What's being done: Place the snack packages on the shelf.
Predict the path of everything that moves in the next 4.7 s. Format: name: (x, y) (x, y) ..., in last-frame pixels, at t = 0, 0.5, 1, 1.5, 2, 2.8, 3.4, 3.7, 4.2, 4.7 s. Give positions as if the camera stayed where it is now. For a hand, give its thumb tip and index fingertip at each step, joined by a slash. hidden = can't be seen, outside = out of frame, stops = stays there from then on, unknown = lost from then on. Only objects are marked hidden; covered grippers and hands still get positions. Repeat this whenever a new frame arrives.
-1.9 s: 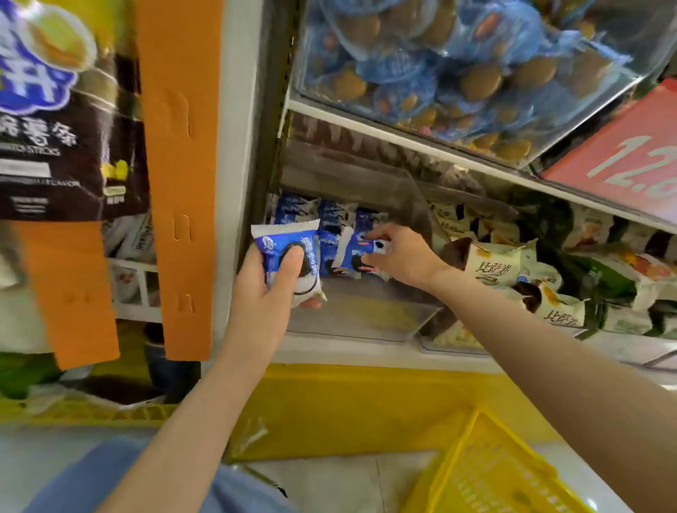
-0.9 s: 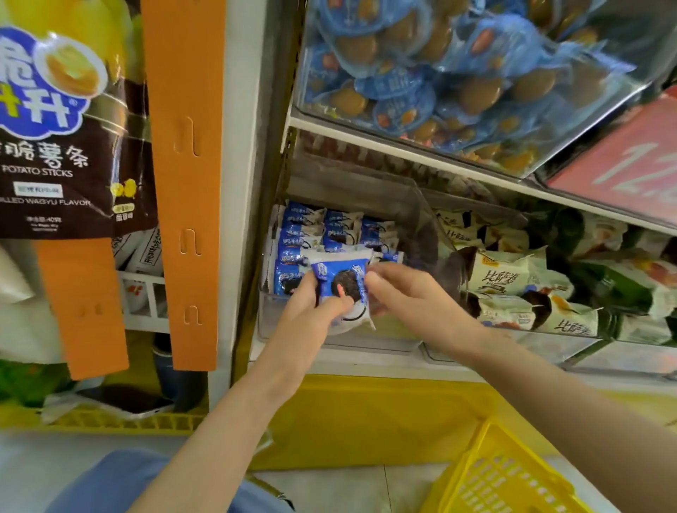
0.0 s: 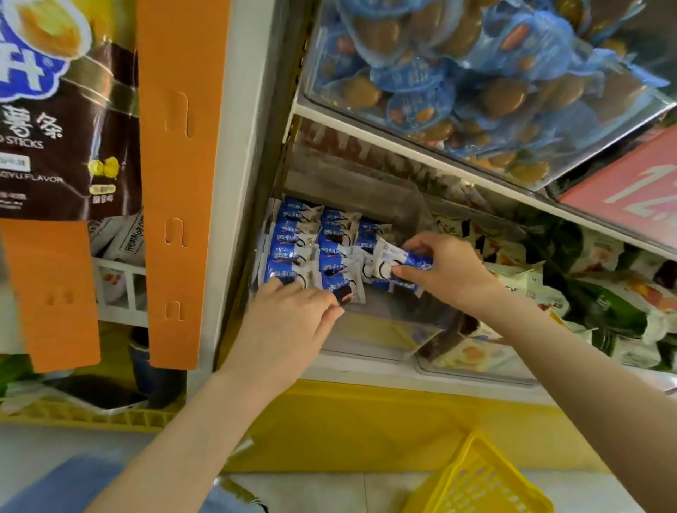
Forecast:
blue cookie packet: (400, 260) (375, 258) (387, 280) (374, 272) (375, 278) (369, 272) stops
left hand: (347, 304)/(344, 298) (349, 270)/(331, 239) (363, 296)/(366, 260) (346, 305)/(349, 301) (343, 305)/(347, 299) (426, 468)/(424, 452) (444, 488)/(439, 495) (442, 493)/(438, 489) outside outside
right hand: (391, 265)/(401, 244) (383, 261)/(371, 245) (376, 289)/(380, 262) (373, 278)/(370, 257) (374, 276)/(369, 255) outside outside outside outside outside

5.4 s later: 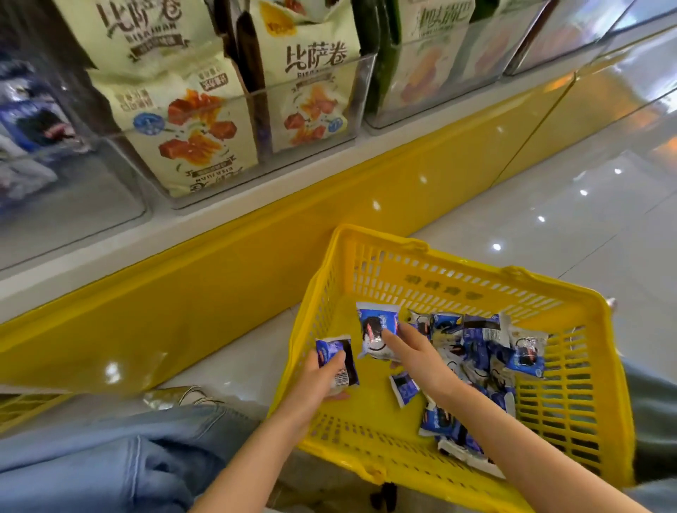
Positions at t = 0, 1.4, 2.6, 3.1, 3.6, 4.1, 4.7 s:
blue cookie packet: (337, 362) outside outside outside outside outside outside
blue cookie packet: (378, 329) (24, 136) (44, 143) stops
left hand: (345, 351)/(342, 342) outside outside outside outside outside outside
right hand: (380, 328)/(381, 327) (53, 125)/(39, 101) outside outside outside outside outside

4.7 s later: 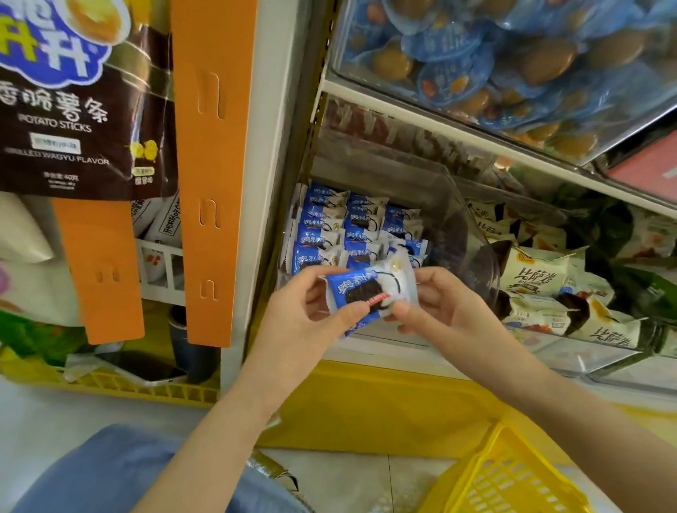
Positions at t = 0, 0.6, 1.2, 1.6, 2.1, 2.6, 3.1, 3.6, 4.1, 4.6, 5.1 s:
blue cookie packet: (370, 292) (389, 239) (329, 269) (320, 277) (309, 286) hidden hidden hidden hidden hidden hidden
left hand: (369, 309)/(353, 265) (347, 293)/(346, 280) (335, 294)/(338, 285) (335, 294)/(342, 282) (464, 471)/(458, 451) (471, 484)/(467, 486) (469, 485)/(462, 472) outside outside outside outside
right hand: (394, 307)/(386, 279) (393, 237)/(400, 231) (320, 272)/(321, 264) (397, 317)/(385, 288) outside outside outside outside outside outside outside

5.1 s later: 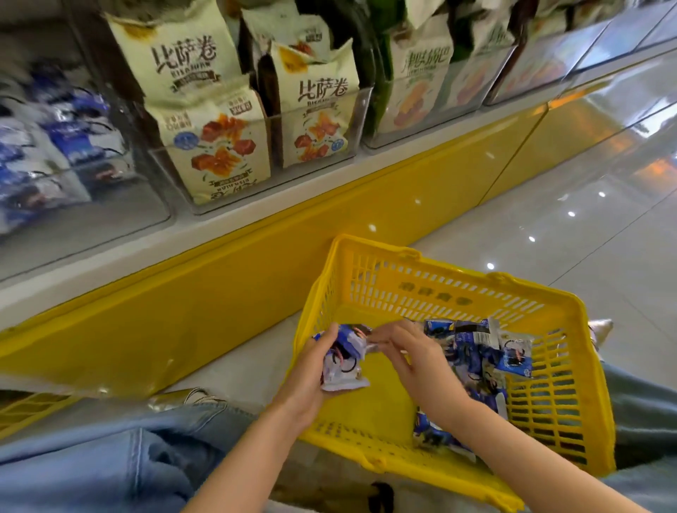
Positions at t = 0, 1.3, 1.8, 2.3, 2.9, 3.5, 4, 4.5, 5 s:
blue cookie packet: (338, 363) outside outside outside outside (86, 181) (106, 199) stops
blue cookie packet: (357, 338) (34, 148) (75, 160) (81, 161) (88, 162) stops
left hand: (341, 326)/(354, 331) outside outside outside outside outside outside/(20, 231) (306, 298)/(300, 286) (322, 288)/(315, 285)
right hand: (376, 340)/(364, 341) (39, 153)/(26, 122) (85, 157)/(56, 136) outside outside (59, 160)/(66, 159) (118, 228)/(131, 198) (434, 335)/(440, 309) (460, 334)/(469, 317)

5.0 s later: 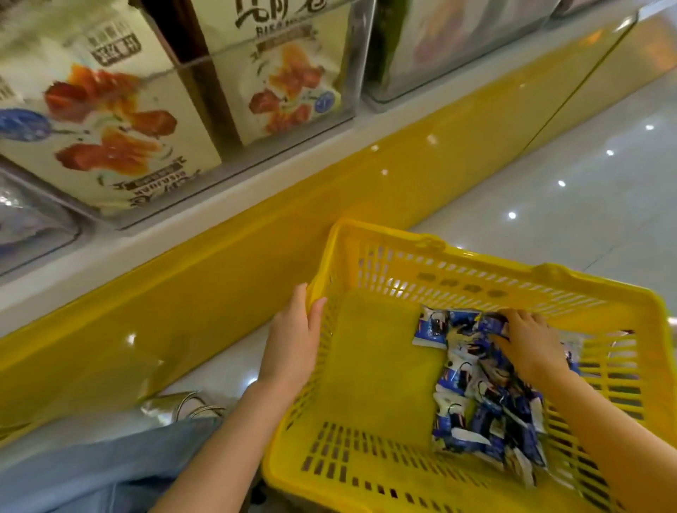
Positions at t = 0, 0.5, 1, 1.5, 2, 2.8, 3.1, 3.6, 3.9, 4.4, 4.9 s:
blue cookie packet: (493, 326) (406, 344) (353, 378) (388, 372) (367, 388) (224, 358) (15, 354) outside outside outside outside
blue cookie packet: (550, 387) (550, 387) (550, 387) (508, 377) (489, 386) (224, 436) outside hidden outside outside outside
left hand: (320, 295)/(312, 289) (294, 318)/(284, 290) (360, 360)/(361, 350) (396, 349)/(397, 347) (379, 368)/(377, 360) (237, 361)/(234, 337) outside unknown
right hand: (490, 331)/(503, 308) (404, 338)/(407, 317) (402, 361)/(393, 345) (496, 384)/(517, 356) (482, 387)/(492, 374) (298, 361)/(280, 348) (50, 382)/(56, 355) outside outside outside unknown

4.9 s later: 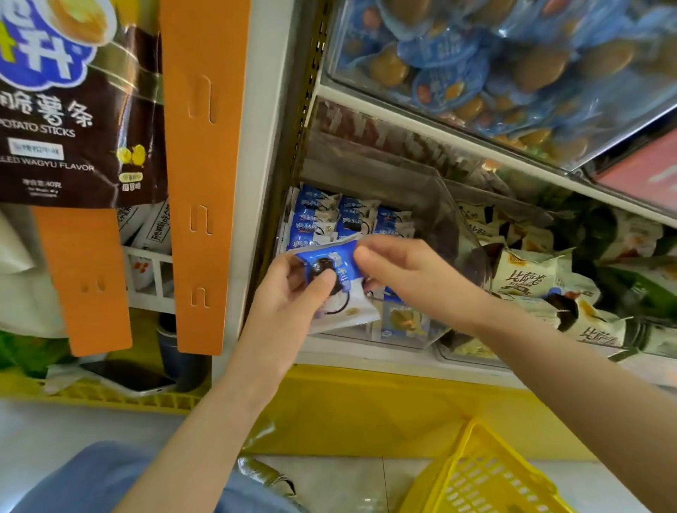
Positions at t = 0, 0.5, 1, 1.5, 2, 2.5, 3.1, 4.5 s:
blue cookie packet: (335, 283) (369, 271) (355, 279) (357, 279) (357, 279) hidden hidden hidden
blue cookie packet: (357, 298) (357, 314) stops
left hand: (333, 270)/(330, 252) (341, 296)/(342, 272) (336, 292)/(339, 292) (399, 366)/(403, 351) (449, 476)/(434, 459) (455, 475)/(447, 481) outside outside
right hand: (349, 251)/(334, 256) (364, 263)/(364, 241) (346, 275)/(342, 279) (472, 383)/(456, 355) outside outside outside outside

